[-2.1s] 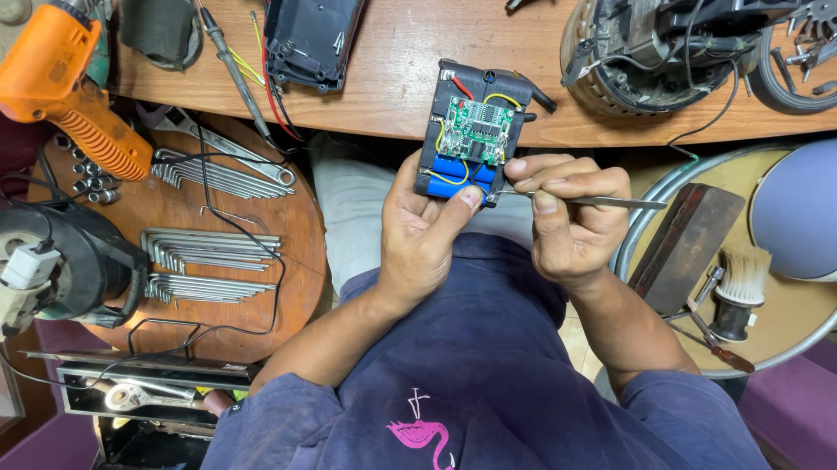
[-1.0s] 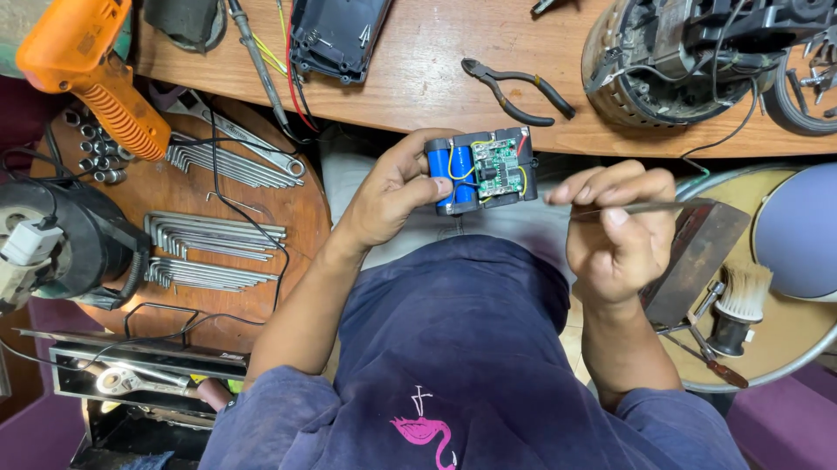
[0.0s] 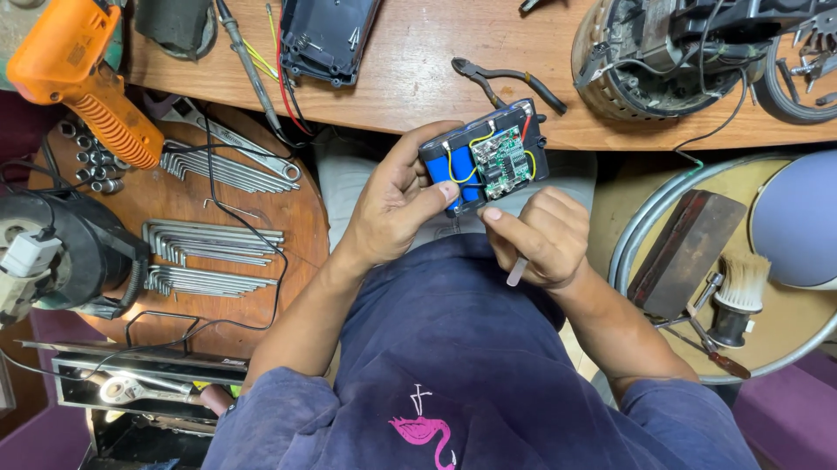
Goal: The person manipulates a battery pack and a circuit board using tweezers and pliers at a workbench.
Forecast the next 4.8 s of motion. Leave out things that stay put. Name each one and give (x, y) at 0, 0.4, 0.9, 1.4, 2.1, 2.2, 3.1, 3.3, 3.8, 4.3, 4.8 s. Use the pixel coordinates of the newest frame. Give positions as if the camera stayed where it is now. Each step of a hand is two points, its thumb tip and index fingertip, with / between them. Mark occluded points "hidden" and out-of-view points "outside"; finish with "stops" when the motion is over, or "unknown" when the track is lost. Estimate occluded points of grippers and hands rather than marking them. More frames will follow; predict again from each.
battery pack with blue cells and green circuit board: (485, 159) (483, 154) (471, 138) (459, 153) (450, 150) (450, 148) (454, 153) (454, 152) (454, 155) (456, 156) (463, 160)
metal tweezers: (521, 265) (507, 263) (617, 231) (585, 203) (583, 183) (579, 186) (577, 193) (573, 195) (568, 200) (569, 201) (580, 199)
left hand: (452, 185)/(455, 120) (448, 182)/(451, 116) (442, 177)/(429, 116) (487, 210)/(461, 148) (495, 200)/(455, 142) (492, 199)/(456, 142) (472, 189)/(448, 140) (477, 187)/(450, 140) (478, 188)/(444, 138) (480, 189)/(445, 139) (487, 191)/(452, 143)
right hand: (493, 216)/(483, 211) (488, 221)/(473, 213) (657, 248)/(576, 216) (552, 193)/(562, 183) (557, 187)/(560, 170) (547, 188)/(554, 177) (542, 180)/(549, 176) (537, 181)/(545, 177) (530, 183)/(538, 179) (531, 180)/(540, 179) (544, 177)/(551, 178)

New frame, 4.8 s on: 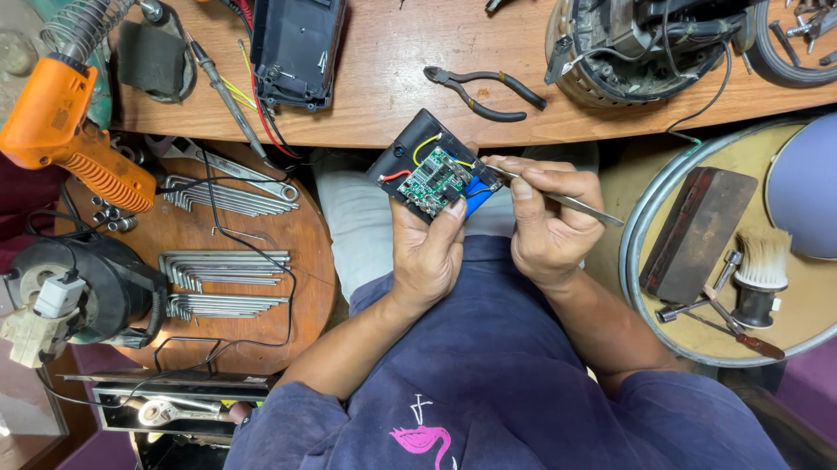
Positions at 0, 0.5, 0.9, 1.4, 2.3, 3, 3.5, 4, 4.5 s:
left hand: (463, 197)/(423, 154) (462, 193)/(423, 154) (460, 194)/(421, 153) (462, 195)/(421, 150) (444, 205)/(430, 161) stops

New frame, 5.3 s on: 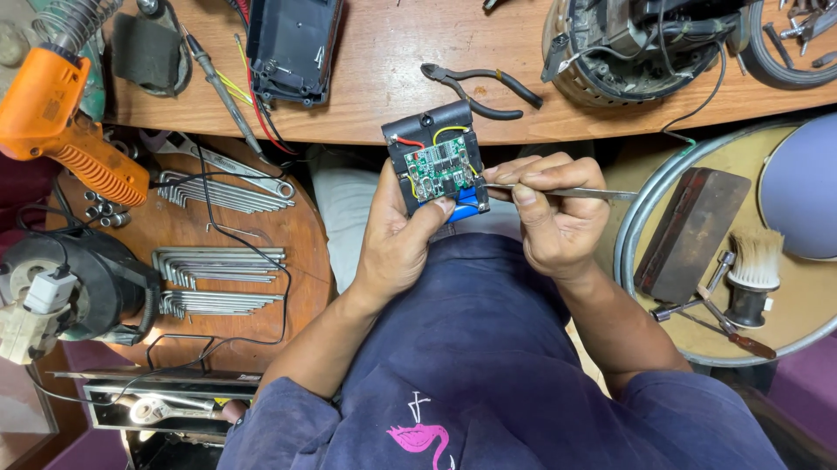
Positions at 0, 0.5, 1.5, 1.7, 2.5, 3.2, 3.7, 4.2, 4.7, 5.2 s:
battery pack with blue cells and green circuit board: (435, 164) (448, 169) (441, 161) (436, 173) (419, 159) (410, 154) (406, 136) (410, 153) (423, 173) (425, 173)
metal tweezers: (562, 191) (584, 178) (540, 135) (525, 138) (527, 185) (596, 162) (559, 159) (581, 188) (573, 226) (574, 223)
left hand: (446, 197)/(438, 158) (460, 206)/(452, 154) (431, 222)/(412, 148) (447, 221)/(410, 122) (455, 192)/(393, 138) (444, 193)/(418, 148) (410, 157)/(418, 143) (451, 194)/(425, 144) (470, 220)/(446, 175) (475, 214)/(459, 173)
right hand: (523, 185)/(533, 184) (552, 171)/(562, 171) (499, 155)/(479, 150) (484, 159)/(474, 169) (472, 183)/(482, 149) (638, 136)/(567, 156) (530, 158)/(531, 140) (542, 200)/(541, 178) (523, 221)/(532, 207) (526, 212)/(536, 207)

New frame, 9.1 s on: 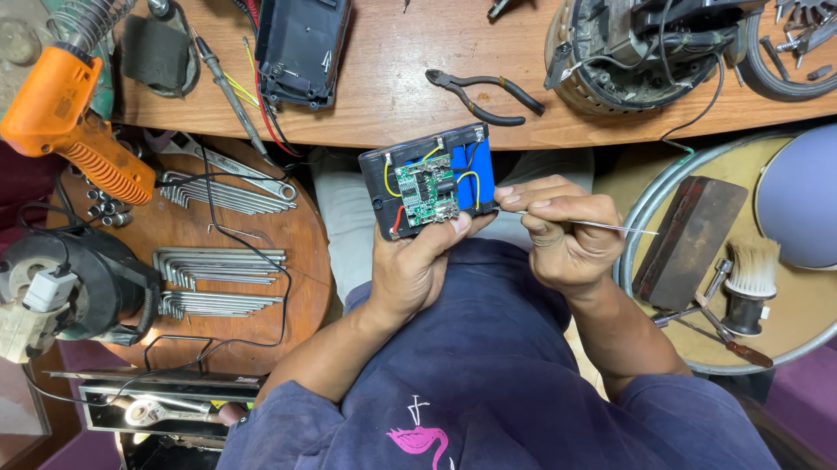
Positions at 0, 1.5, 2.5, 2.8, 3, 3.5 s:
battery pack with blue cells and green circuit board: (428, 180) (425, 173) (444, 238) (435, 201) (428, 185) (459, 231)
metal tweezers: (577, 221) (579, 207) (596, 245) (583, 192) (554, 192) (555, 176)
left hand: (471, 224)/(453, 182) (477, 206)/(443, 159) (490, 283)/(485, 266) (480, 244)/(472, 217) (481, 220)/(462, 179) (358, 282)/(418, 141)
right hand: (529, 219)/(533, 214) (534, 191)/(538, 190) (531, 242)/(539, 231) (547, 180)/(528, 164) (504, 197)/(501, 158) (505, 201)/(494, 174)

